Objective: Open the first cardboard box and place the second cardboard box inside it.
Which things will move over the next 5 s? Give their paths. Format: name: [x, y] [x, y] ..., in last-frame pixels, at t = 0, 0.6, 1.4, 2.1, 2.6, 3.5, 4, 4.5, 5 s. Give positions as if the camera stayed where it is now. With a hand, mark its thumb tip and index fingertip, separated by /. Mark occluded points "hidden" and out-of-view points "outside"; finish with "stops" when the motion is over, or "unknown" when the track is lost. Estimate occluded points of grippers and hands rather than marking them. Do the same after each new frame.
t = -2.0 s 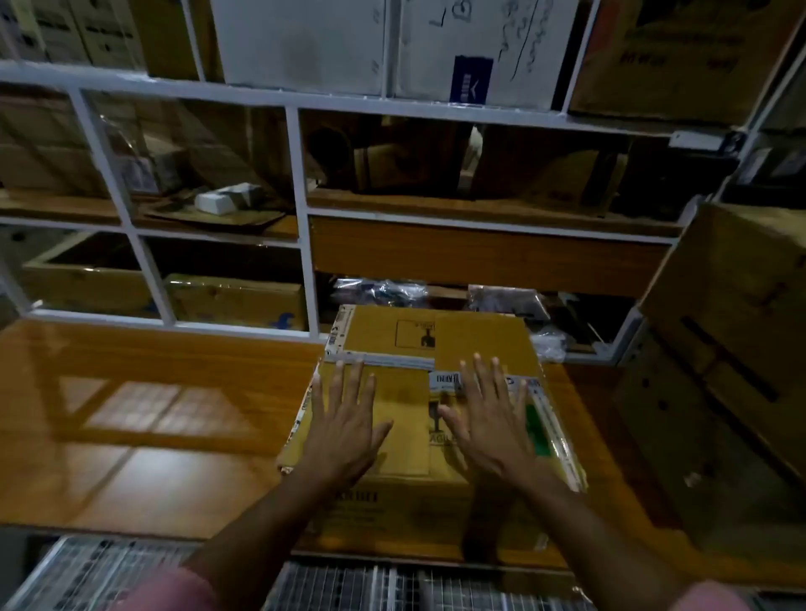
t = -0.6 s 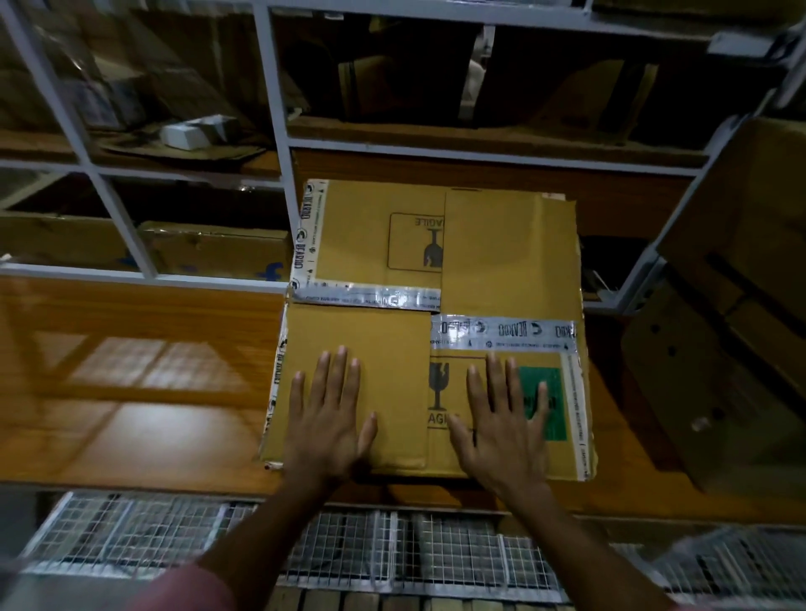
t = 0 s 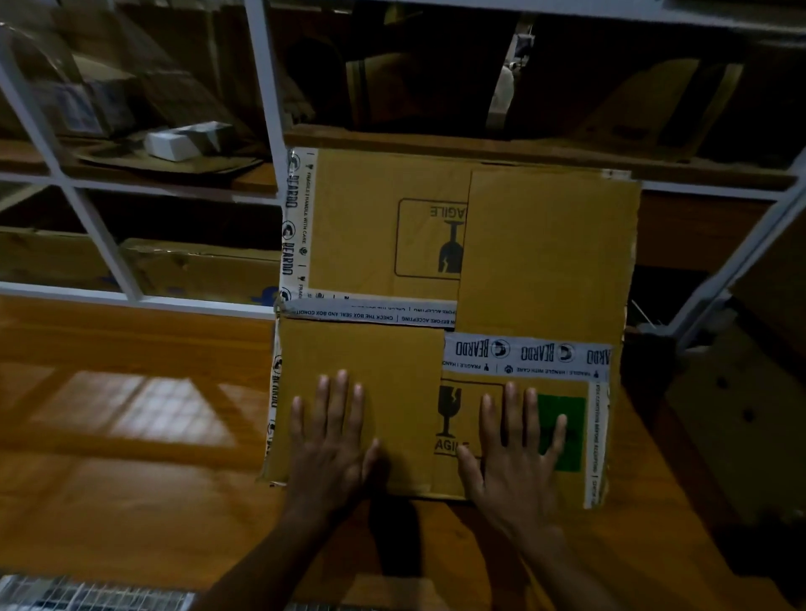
yellow cardboard box with printed white tape: [451, 325] [456, 341] [466, 418] [475, 418] [480, 494] [436, 491] [439, 496] [432, 508] [426, 470]
left hand: [375, 439]/[352, 385] [372, 490]/[356, 423] [403, 462]/[378, 377] [394, 265]/[370, 271] [374, 495]/[328, 355] [363, 598]/[357, 528] outside/[362, 548] [344, 518]/[324, 458] [302, 487]/[282, 456]
right hand: [464, 446]/[495, 395] [468, 470]/[488, 428] [477, 493]/[493, 427] [545, 280]/[544, 242] [543, 487]/[572, 380] [463, 597]/[474, 542] [453, 562]/[477, 531] [451, 564]/[458, 526] [403, 519]/[416, 479]

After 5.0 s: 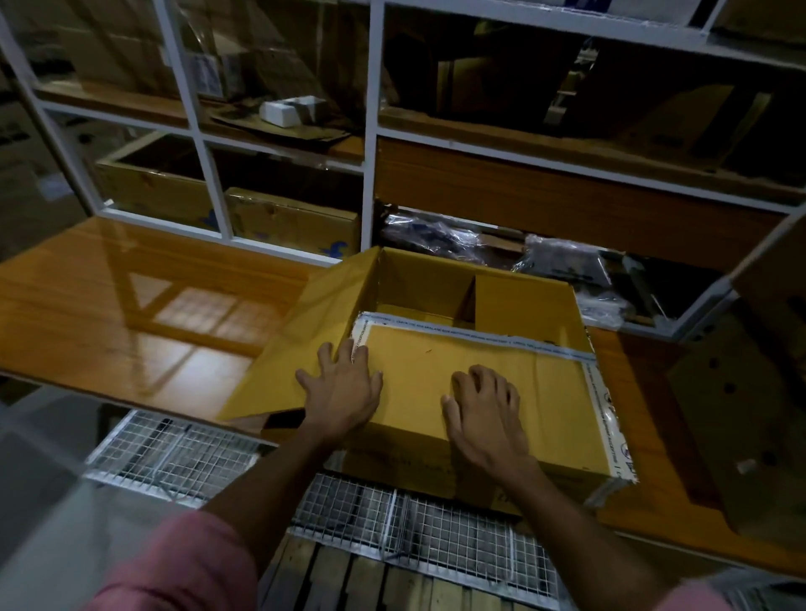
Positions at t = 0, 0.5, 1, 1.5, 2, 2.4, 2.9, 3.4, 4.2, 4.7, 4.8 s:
yellow cardboard box with printed white tape: [466, 372] [460, 369] [434, 379] [433, 381] [438, 379] [421, 389] [429, 393] [375, 383] [354, 391] [354, 384] [359, 382]
left hand: [377, 371]/[362, 353] [382, 355]/[363, 337] [349, 372]/[331, 353] [394, 308]/[381, 291] [422, 307]/[391, 335] [430, 471]/[404, 448] [397, 485]/[391, 425] [311, 473]/[311, 429] [377, 407]/[358, 354] [377, 452]/[373, 443] [377, 445]/[370, 444]
right hand: [449, 396]/[457, 379] [435, 387]/[447, 371] [407, 391]/[419, 370] [417, 293]/[428, 307] [455, 332]/[453, 359] [414, 480]/[416, 443] [421, 527]/[423, 464] [370, 527]/[365, 449] [316, 510]/[325, 467] [448, 411]/[478, 358] [465, 420]/[501, 373]

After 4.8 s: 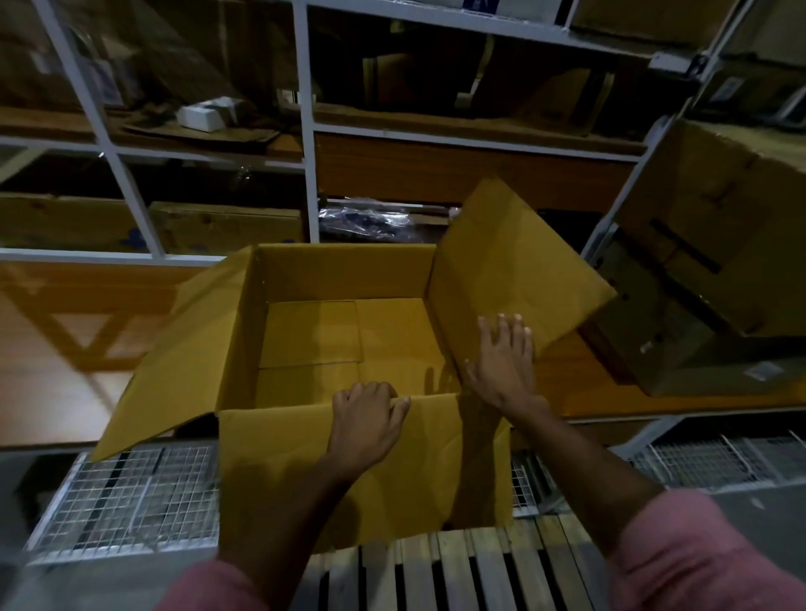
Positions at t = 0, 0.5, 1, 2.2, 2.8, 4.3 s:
yellow cardboard box with printed white tape: [359, 359] [355, 361] [351, 357] [688, 297] stops
brown Crompton cardboard box: [724, 227] [724, 227] [724, 227] [724, 227] [724, 227] [781, 256]
left hand: [406, 396]/[394, 400] [399, 406]/[384, 396] [398, 405]/[380, 406] [461, 371]/[436, 340] [693, 311]/[674, 266] outside/[739, 144]
right hand: [467, 359]/[485, 315] [480, 382]/[493, 350] [480, 388]/[488, 351] [481, 367]/[493, 344] [723, 290]/[719, 256] outside

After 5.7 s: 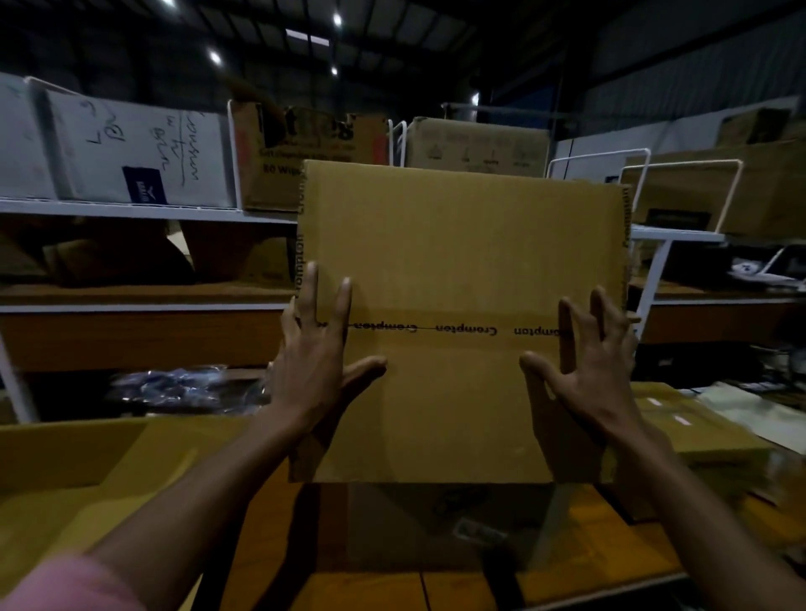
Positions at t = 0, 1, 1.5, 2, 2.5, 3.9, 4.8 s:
brown Crompton cardboard box: [460, 325] [456, 365] [475, 252] [452, 303] [460, 379] [494, 415] [487, 407]
left hand: [389, 360]/[349, 279] [360, 343]/[341, 206] [332, 331]/[318, 278] [332, 434]/[316, 398] [365, 523]/[333, 472] [383, 362]/[347, 324] [370, 351]/[343, 344]
right hand: [526, 355]/[563, 300] [590, 348]/[636, 229] [598, 350]/[667, 311] [555, 443]/[590, 423] [532, 524]/[578, 513] [404, 354]/[406, 352] [400, 346]/[403, 344]

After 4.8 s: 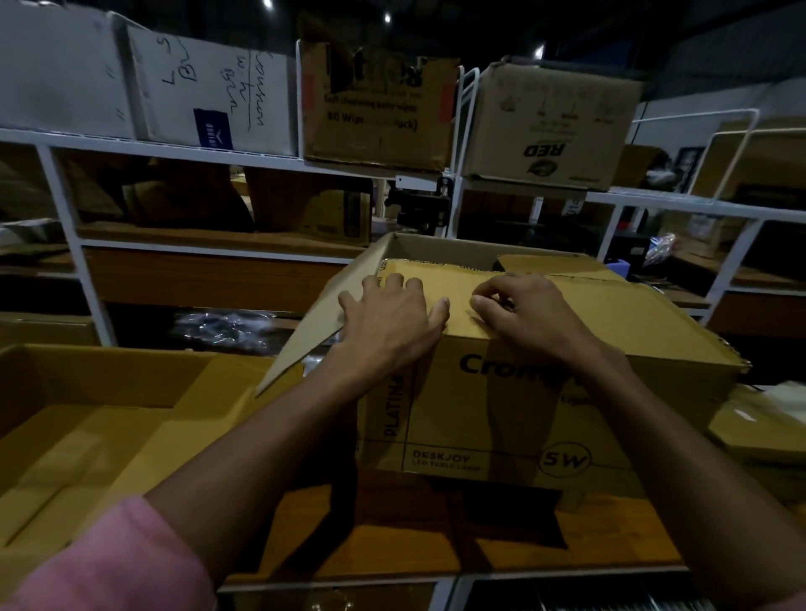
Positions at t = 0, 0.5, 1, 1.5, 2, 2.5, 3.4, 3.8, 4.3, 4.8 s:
brown Crompton cardboard box: [535, 372] [532, 362] [541, 374] [546, 405] [520, 425] [538, 399] [530, 389] [516, 381] [521, 372] [527, 381]
left hand: [444, 298]/[413, 290] [457, 279]/[431, 272] [476, 192]/[448, 142] [541, 195]/[470, 250] [510, 392]/[493, 345] [465, 385]/[451, 378] [504, 343]/[500, 341] [594, 355]/[552, 362] [602, 362]/[556, 366] [545, 388]/[527, 351]
right hand: [473, 296]/[473, 296] [483, 237]/[494, 253] [544, 136]/[558, 168] [567, 237]/[569, 252] [521, 371]/[523, 331] [513, 375]/[501, 368] [524, 318]/[544, 279] [633, 319]/[670, 293] [662, 319]/[680, 324] [647, 404]/[703, 362]

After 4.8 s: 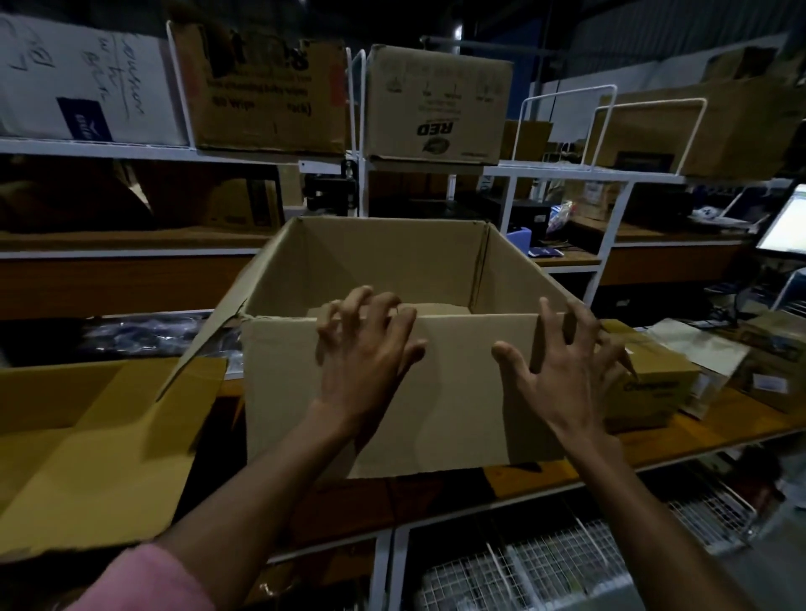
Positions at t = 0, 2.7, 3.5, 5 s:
brown Crompton cardboard box: [405, 340] outside outside outside
left hand: [419, 343]/[402, 314] outside outside outside
right hand: [501, 344]/[545, 303] outside outside outside

